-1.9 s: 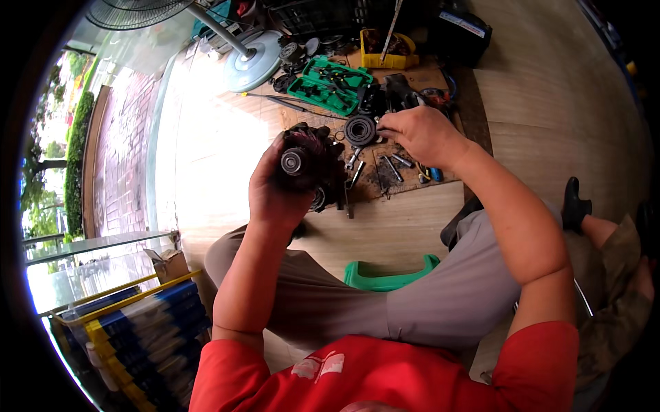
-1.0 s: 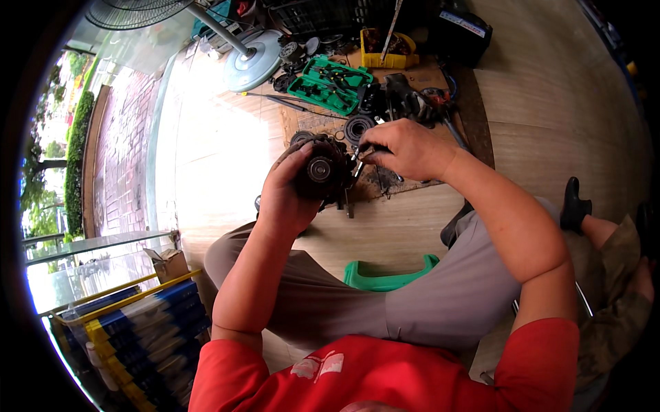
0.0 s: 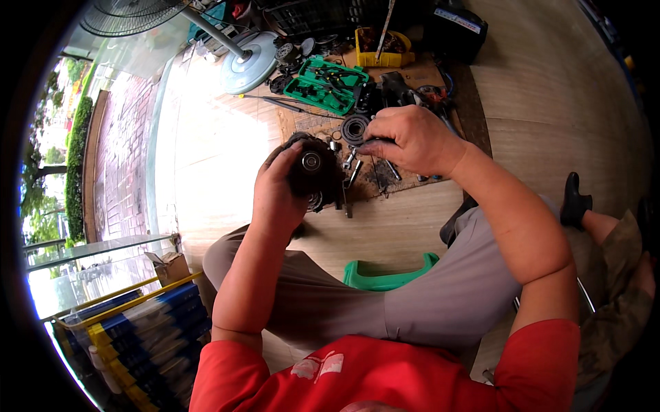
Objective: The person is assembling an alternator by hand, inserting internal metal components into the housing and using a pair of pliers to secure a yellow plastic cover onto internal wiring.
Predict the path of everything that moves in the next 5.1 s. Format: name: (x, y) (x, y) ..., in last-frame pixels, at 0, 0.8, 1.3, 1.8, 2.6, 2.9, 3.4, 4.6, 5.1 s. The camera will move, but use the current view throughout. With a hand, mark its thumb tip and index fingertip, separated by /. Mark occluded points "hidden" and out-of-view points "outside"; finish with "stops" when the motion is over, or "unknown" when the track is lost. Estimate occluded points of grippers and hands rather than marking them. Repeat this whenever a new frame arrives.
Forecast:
dark alternator rotor with bearing: (312, 167) (288, 158) (273, 152) (250, 149) (210, 164) (212, 161) (225, 157) (288, 150) (272, 154)
left hand: (292, 146)/(308, 140) (265, 145)/(280, 135) (246, 144)/(264, 129) (221, 143)/(240, 125) (184, 162)/(204, 140) (188, 163)/(207, 138) (199, 156)/(218, 133) (258, 144)/(276, 125) (240, 148)/(259, 128)
right hand: (368, 152)/(373, 139) (363, 172)/(384, 161) (363, 192)/(376, 182) (359, 176)/(376, 172) (422, 165)/(433, 165) (482, 92)/(491, 100) (571, 70)/(575, 72) (333, 165)/(330, 144) (352, 159)/(355, 158)

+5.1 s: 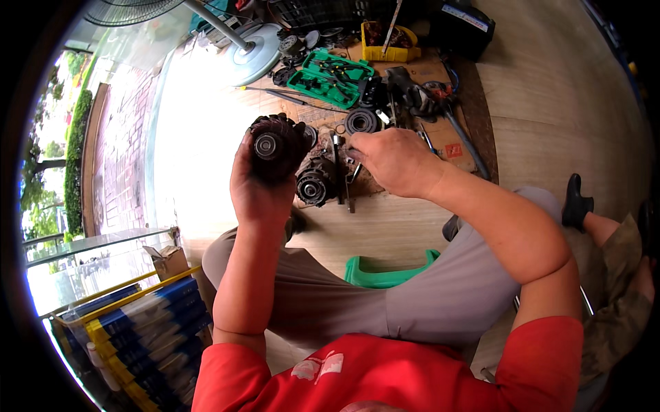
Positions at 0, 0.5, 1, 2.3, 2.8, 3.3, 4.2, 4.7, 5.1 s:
dark alternator rotor with bearing: (276, 146) (280, 148) (331, 149) (341, 164) (338, 159) (357, 169) (350, 164) (339, 164) (332, 163)
left hand: (243, 139)/(263, 119) (249, 142)/(268, 123) (308, 137)/(327, 125) (317, 150)/(340, 139) (313, 143)/(335, 130) (336, 152)/(357, 141) (323, 150)/(344, 138) (313, 150)/(333, 136) (301, 150)/(331, 132)
right hand: (360, 153)/(362, 152) (391, 166)/(388, 141) (344, 174)/(359, 135) (356, 191)/(358, 143) (356, 187)/(360, 144) (375, 197)/(371, 137) (385, 177)/(359, 138) (384, 158)/(374, 142) (382, 149)/(388, 146)

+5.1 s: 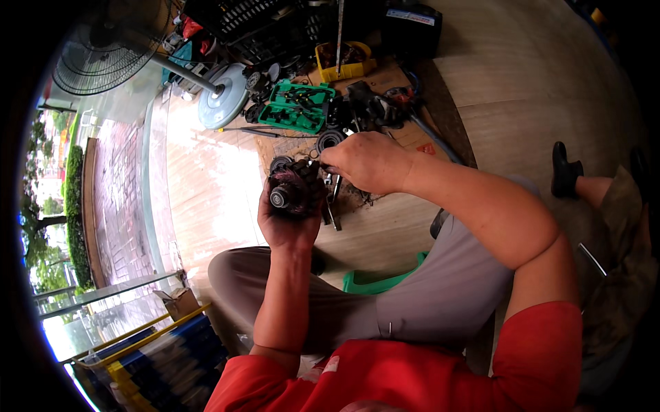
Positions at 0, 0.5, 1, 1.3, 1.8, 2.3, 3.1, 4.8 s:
dark alternator rotor with bearing: (292, 191) (287, 186) (279, 181) (279, 183) (293, 190) (299, 198) (307, 198) (305, 193)
left hand: (263, 184)/(286, 163) (257, 185)/(287, 155) (247, 178)/(273, 152) (247, 182)/(272, 155) (263, 186)/(287, 162) (273, 189)/(293, 169) (283, 188)/(302, 173) (283, 183)/(297, 174)
right hand: (332, 169)/(338, 165) (326, 173)/(327, 168) (320, 168)/(321, 163) (329, 173)/(328, 161) (329, 176)/(321, 161) (335, 169)/(334, 165) (336, 174)/(332, 167) (354, 169)/(355, 162)

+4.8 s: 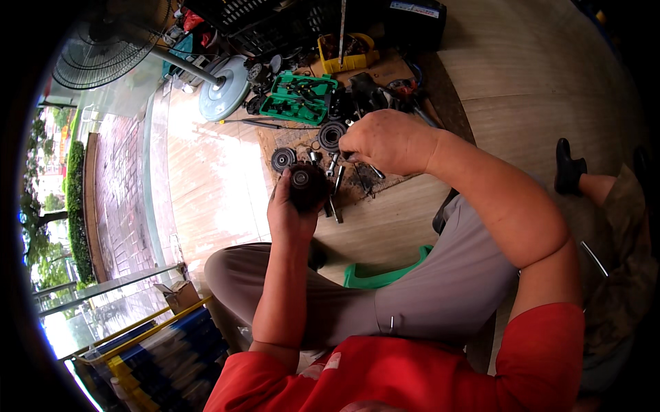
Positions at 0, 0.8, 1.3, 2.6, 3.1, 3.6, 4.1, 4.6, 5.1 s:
dark alternator rotor with bearing: (306, 184) (288, 180) (287, 181) (293, 182) stops
left hand: (284, 174)/(298, 165) (265, 171)/(282, 159) (263, 173)/(278, 161) (270, 174)/(287, 161) stops
right hand: (357, 159)/(358, 153) (354, 169)/(361, 166) (371, 157)/(374, 155) (352, 181)/(353, 173) (355, 177)/(351, 179) (362, 171)/(352, 173) (361, 170)/(351, 173) (368, 170)/(354, 172) (366, 170)/(358, 171)

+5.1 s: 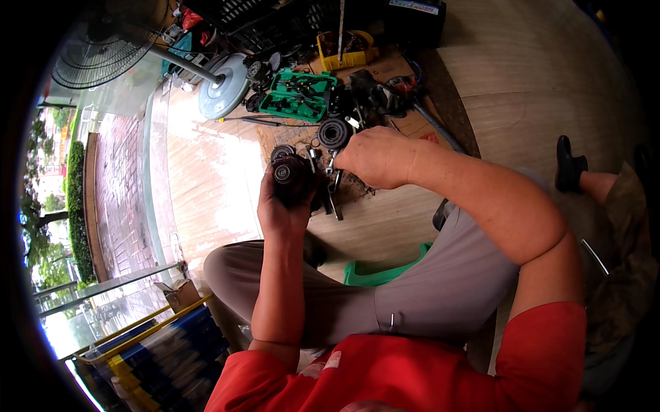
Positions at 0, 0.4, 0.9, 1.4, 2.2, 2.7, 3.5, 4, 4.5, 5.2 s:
dark alternator rotor with bearing: (291, 178) (287, 179) (282, 180) (288, 179) (298, 176) (287, 179) (284, 173) (282, 173) (279, 176) (265, 187)
right hand: (365, 166)/(356, 168) (378, 145)/(373, 144) (519, 56)/(516, 50) (593, 51)/(604, 48) (320, 174)/(321, 157) (328, 176)/(335, 171) (341, 177)/(340, 176) (355, 158)/(352, 157) (338, 165)/(335, 162) (360, 122)/(358, 120)

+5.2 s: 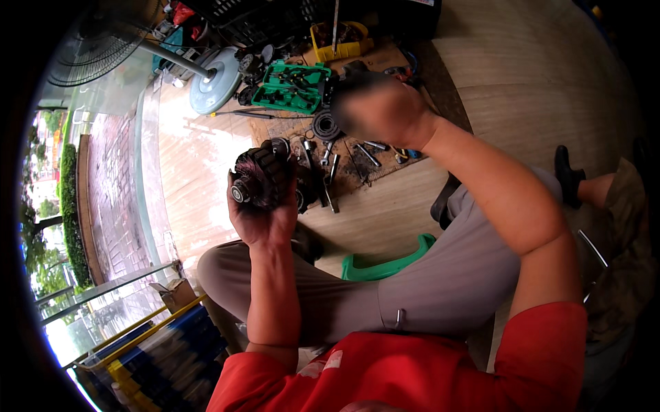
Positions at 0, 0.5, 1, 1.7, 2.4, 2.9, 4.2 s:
dark alternator rotor with bearing: (261, 178) (268, 186) (290, 194) (268, 185) (226, 184) (252, 185) (243, 182)
left hand: (227, 177)/(251, 147) (237, 185)/(263, 158) (262, 185)/(287, 166) (244, 181)/(259, 166) (206, 188)/(215, 166) (228, 184)/(243, 164) (217, 183)/(231, 161)
right hand: (360, 110)/(357, 108) (355, 107)/(357, 99) (329, 168)/(329, 160) (338, 154)/(336, 149) (358, 135)/(360, 132) (356, 165)/(343, 148) (339, 163)/(339, 158)

